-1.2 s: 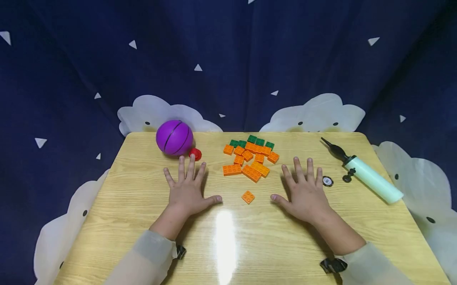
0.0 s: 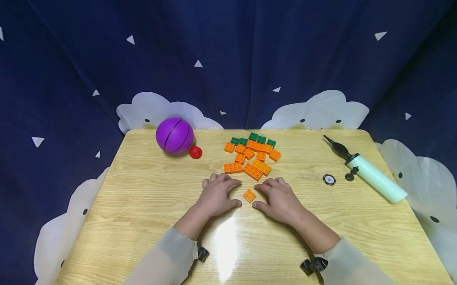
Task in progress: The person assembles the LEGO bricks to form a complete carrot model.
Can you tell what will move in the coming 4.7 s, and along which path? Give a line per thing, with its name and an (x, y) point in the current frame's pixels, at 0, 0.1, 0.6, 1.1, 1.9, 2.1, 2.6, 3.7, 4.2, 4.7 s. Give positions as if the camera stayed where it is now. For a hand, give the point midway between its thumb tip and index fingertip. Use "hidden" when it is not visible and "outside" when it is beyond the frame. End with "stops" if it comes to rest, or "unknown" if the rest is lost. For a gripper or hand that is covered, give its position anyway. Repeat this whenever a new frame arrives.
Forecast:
long orange brick: (253, 172) (253, 172) (253, 172) (253, 172) (253, 172) (253, 172) (253, 172) (257, 178) (256, 182) (252, 186)
left hand: (243, 192) (245, 192) (249, 195) (250, 195) (248, 194) (248, 194) (249, 194) (249, 193) (246, 187) (248, 184)
right hand: (256, 195) (255, 196) (252, 197) (253, 195) (255, 194) (256, 193) (259, 179) (264, 182) (263, 185) (260, 189)

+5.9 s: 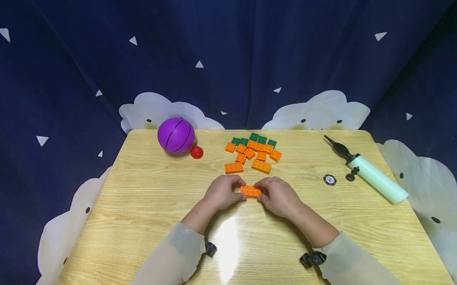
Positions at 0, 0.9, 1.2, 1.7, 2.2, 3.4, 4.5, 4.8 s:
long yellow-orange brick: (261, 166) (261, 166) (261, 166) (261, 166) (261, 166) (263, 171) (262, 182) (262, 182)
right hand: (258, 191) (260, 183) (265, 177) (268, 169) (267, 167) (266, 170) (264, 181) (264, 181)

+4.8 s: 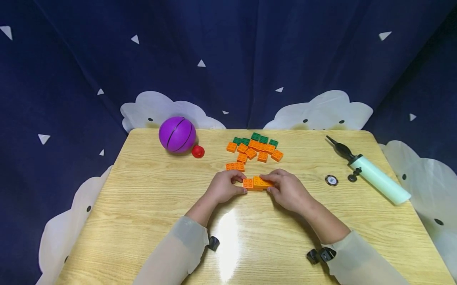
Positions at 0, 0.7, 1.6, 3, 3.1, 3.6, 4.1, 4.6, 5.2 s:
long orange brick: (235, 167) (235, 167) (235, 167) (235, 167) (235, 167) (236, 170) (238, 174) (241, 179) (242, 182)
left hand: (249, 185) (249, 185) (245, 183) (236, 168) (236, 168) (236, 170) (238, 173) (242, 180) (245, 182)

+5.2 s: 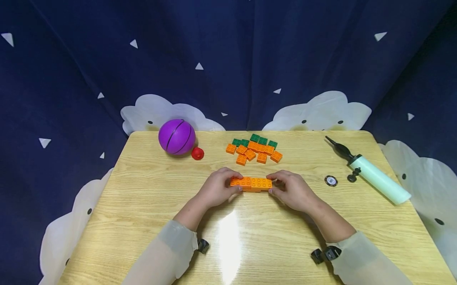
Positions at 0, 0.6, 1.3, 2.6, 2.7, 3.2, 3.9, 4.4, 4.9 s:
small square orange brick: (276, 157) (276, 157) (276, 157) (277, 156) (277, 156) (276, 161) (273, 171) (269, 178) (268, 181)
right hand: (269, 183) (269, 184) (276, 174) (277, 156) (278, 156) (278, 160) (274, 169) (270, 177) (268, 180)

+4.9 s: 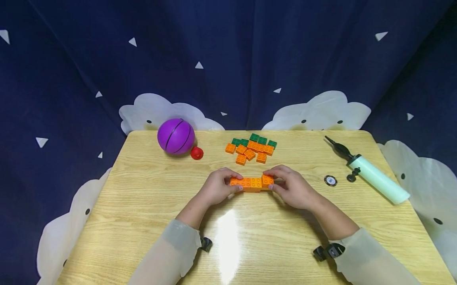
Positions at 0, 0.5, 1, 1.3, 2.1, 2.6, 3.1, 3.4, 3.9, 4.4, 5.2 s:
small square orange brick: (261, 158) (261, 158) (261, 158) (261, 158) (261, 158) (261, 158) (261, 158) (262, 158) (261, 162) (263, 164) (261, 168)
right hand: (268, 180) (268, 180) (268, 181) (267, 180) (269, 165) (267, 161) (265, 159) (265, 160) (264, 163) (266, 164) (264, 168)

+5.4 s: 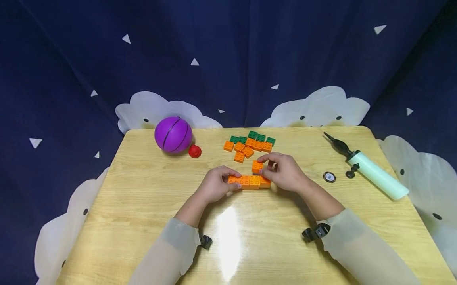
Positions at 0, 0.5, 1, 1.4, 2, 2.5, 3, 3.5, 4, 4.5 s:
small square orange brick: (257, 167) (254, 169) (254, 175) (254, 177) stops
right hand: (261, 167) (258, 169) (256, 175) (258, 177) (257, 178) (256, 179) (259, 179) (265, 180) stops

